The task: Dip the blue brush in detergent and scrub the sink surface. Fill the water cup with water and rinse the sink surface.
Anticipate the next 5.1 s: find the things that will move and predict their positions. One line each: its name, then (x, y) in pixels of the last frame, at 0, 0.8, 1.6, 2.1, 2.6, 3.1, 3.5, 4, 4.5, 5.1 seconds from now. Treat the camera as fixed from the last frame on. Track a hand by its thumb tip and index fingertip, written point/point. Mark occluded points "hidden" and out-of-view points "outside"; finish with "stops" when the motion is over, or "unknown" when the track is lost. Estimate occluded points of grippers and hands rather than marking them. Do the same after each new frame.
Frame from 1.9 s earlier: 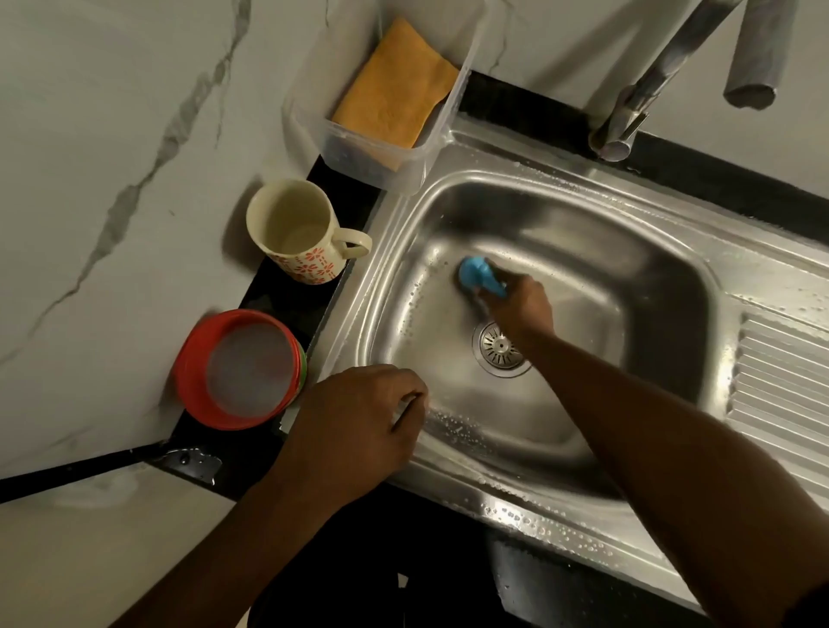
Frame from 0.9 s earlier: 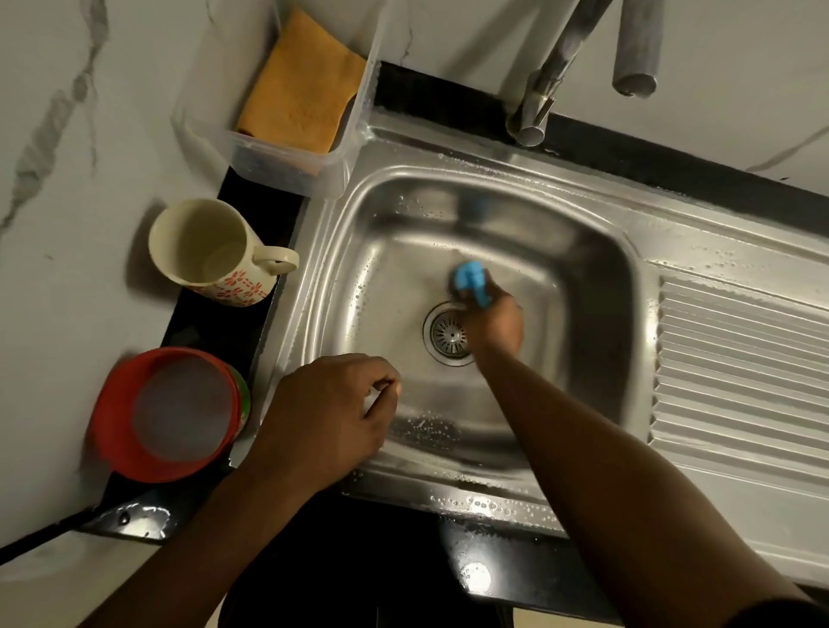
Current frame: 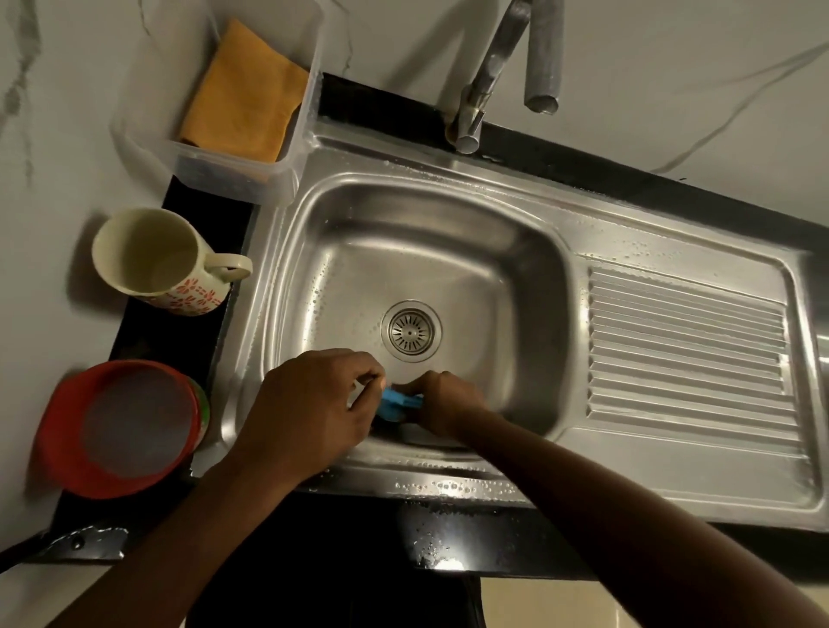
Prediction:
blue dish brush: (404, 403) (479, 355) (490, 281) (490, 318) (453, 365) (448, 343) (436, 364) (322, 520) (73, 626) (108, 551)
left hand: (386, 377)/(383, 380) (362, 394)/(363, 398) (371, 392)/(372, 395) (363, 390)/(364, 392) (363, 395)/(362, 399) (351, 419)/(351, 422) (350, 463)/(350, 464) outside/(205, 616) outside outside
right hand: (400, 412)/(404, 383) (480, 364)/(488, 343) (486, 295)/(502, 287) (485, 326)/(501, 321) (452, 376)/(460, 354) (450, 353)/(461, 338) (431, 379)/(432, 361) (337, 540)/(343, 517) outside/(110, 604) (142, 586)/(132, 548)

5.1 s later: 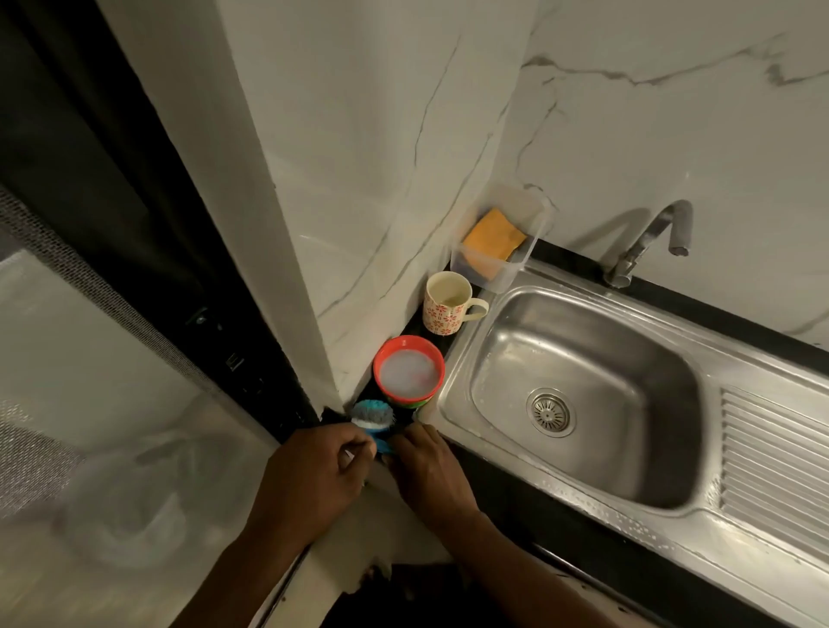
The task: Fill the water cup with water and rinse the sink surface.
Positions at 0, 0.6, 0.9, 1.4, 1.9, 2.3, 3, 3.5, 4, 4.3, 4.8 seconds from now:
blue dish brush: (378, 433) (420, 454) stops
cream mug with red flowers: (448, 303) (448, 303) (448, 303) (445, 302) (491, 342) (619, 381) (657, 353) (631, 323) (641, 314) (641, 305) (645, 298)
left hand: (372, 442)/(371, 435) (400, 425)/(399, 421) (439, 403)/(433, 407) (444, 391)/(434, 400) (474, 389)/(474, 395) (574, 380)/(570, 385) (624, 310)/(629, 294) (605, 280)/(644, 262) (586, 286)/(608, 258) (606, 300)/(613, 299) (617, 308)/(624, 308)
right hand: (386, 462)/(385, 440) (445, 390)/(447, 375) (472, 301)/(478, 288) (457, 288)/(467, 308) (514, 334)/(509, 360) (647, 379)/(641, 412) (683, 349)/(667, 381) (649, 322)/(641, 351) (661, 313)/(648, 342) (666, 301)/(643, 324) (673, 294)/(649, 319)

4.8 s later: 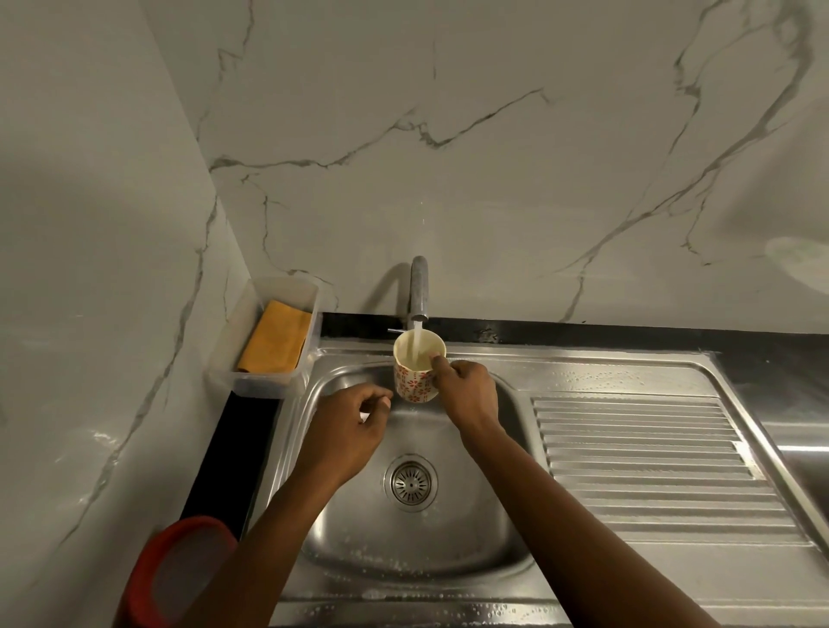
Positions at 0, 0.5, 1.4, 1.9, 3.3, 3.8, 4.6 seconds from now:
cream mug with red flowers: (418, 365) (419, 366) (420, 367) (420, 367) (462, 449) (454, 551) (473, 568)
left hand: (385, 397)/(394, 393) (388, 399)/(396, 395) (385, 398)/(392, 394) (385, 399)/(392, 395) (370, 559)/(384, 542) outside/(392, 615) outside/(426, 606)
right hand: (438, 353)/(432, 381) (440, 356)/(434, 383) (440, 357)/(433, 379) (441, 354)/(434, 379) (485, 436)/(481, 460) (467, 531)/(500, 559) (477, 550)/(493, 538)

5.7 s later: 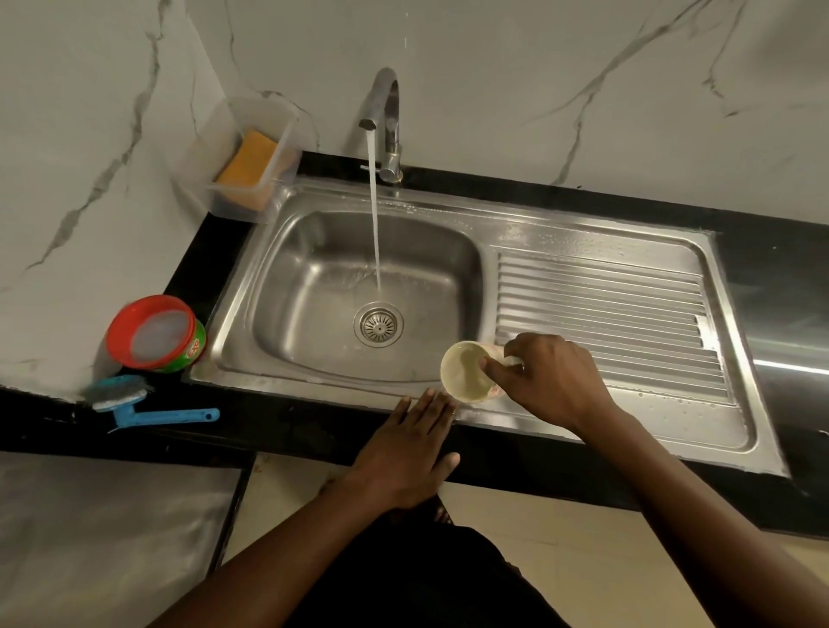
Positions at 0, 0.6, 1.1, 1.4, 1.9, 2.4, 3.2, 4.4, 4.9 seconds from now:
cream mug with red flowers: (471, 372) (498, 385) (509, 380) (464, 372) (521, 384) (547, 397) (600, 397) (745, 410) (738, 427)
left hand: (457, 452)/(453, 397) (459, 459)/(446, 400) (431, 431)/(421, 385) (410, 414)/(389, 377) (473, 469)/(476, 407) (496, 463)/(483, 402) (552, 472)/(545, 412) (589, 423)/(562, 372) (683, 487)/(674, 433)
right hand: (485, 354)/(507, 366) (512, 372)/(537, 391) (524, 369)/(560, 404) (478, 364)/(506, 388) (538, 374)/(568, 406) (558, 386)/(589, 411) (610, 387)/(649, 417) (768, 396)/(788, 440) (753, 418)/(783, 449)

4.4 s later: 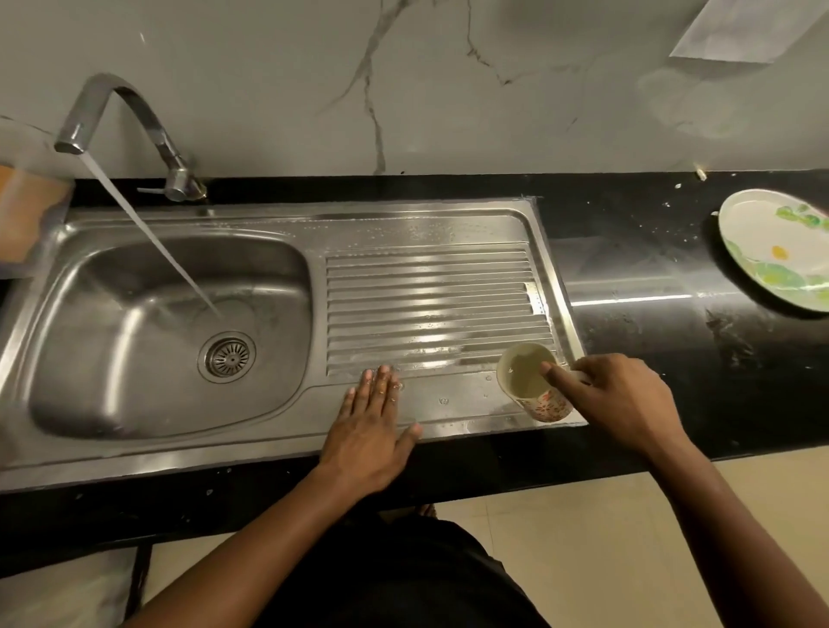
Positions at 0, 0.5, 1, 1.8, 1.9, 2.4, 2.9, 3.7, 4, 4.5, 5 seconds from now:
cream mug with red flowers: (534, 381) (535, 397) (587, 389) (619, 399) (625, 400) (624, 393) (610, 358) (582, 356) (579, 334) (562, 344) (475, 301)
left hand: (418, 422)/(393, 374) (509, 463)/(504, 408) (455, 420)/(427, 371) (560, 435)/(546, 384) (571, 430)/(557, 381) (596, 424)/(584, 382) (555, 371)/(541, 330) (530, 359)/(514, 318) (539, 366)/(526, 325) (481, 357)/(461, 320) (439, 345)/(419, 310)
right hand: (546, 364)/(572, 400) (541, 387)/(576, 408) (597, 370)/(627, 405) (625, 372)/(656, 408) (628, 372)/(662, 409) (624, 360)/(663, 401) (622, 326)/(641, 370) (579, 324)/(612, 359) (576, 303)/(602, 331) (560, 316)/(577, 339) (485, 300)/(496, 300)

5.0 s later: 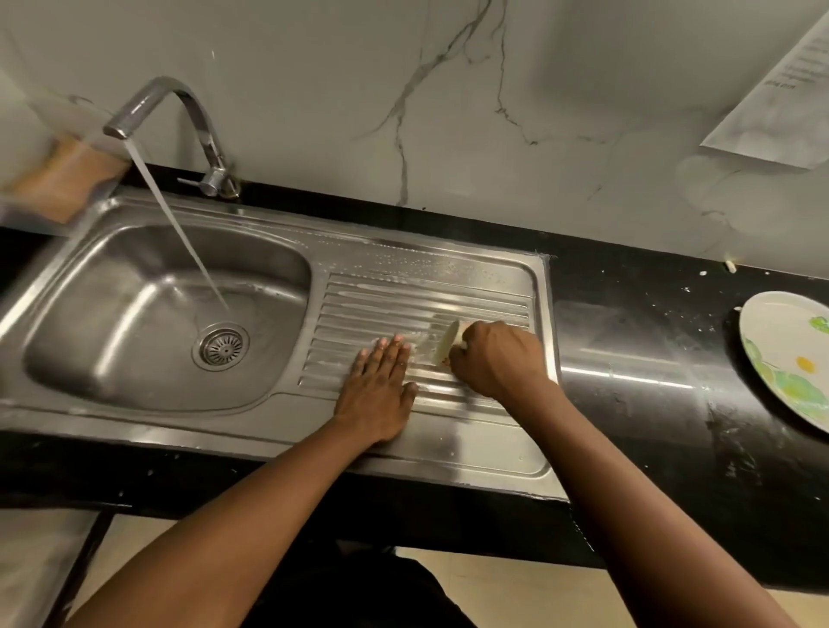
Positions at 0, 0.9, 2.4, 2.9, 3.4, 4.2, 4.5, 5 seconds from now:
cream mug with red flowers: (452, 343) (410, 349) (159, 212) (163, 207) (157, 203) (154, 203) (149, 200) (139, 194)
left hand: (413, 380)/(403, 341) (378, 386)/(370, 346) (136, 266)/(153, 276) (134, 260)/(150, 272) (129, 258)/(143, 272) (115, 252)/(131, 272) (101, 250)/(126, 272) (96, 245)/(123, 266)
right hand: (461, 344)/(475, 347) (415, 354)/(427, 360) (183, 216)/(173, 232) (184, 210)/(180, 229) (178, 207)/(176, 229) (176, 209)/(175, 229) (171, 204)/(171, 224) (167, 200)/(154, 217)

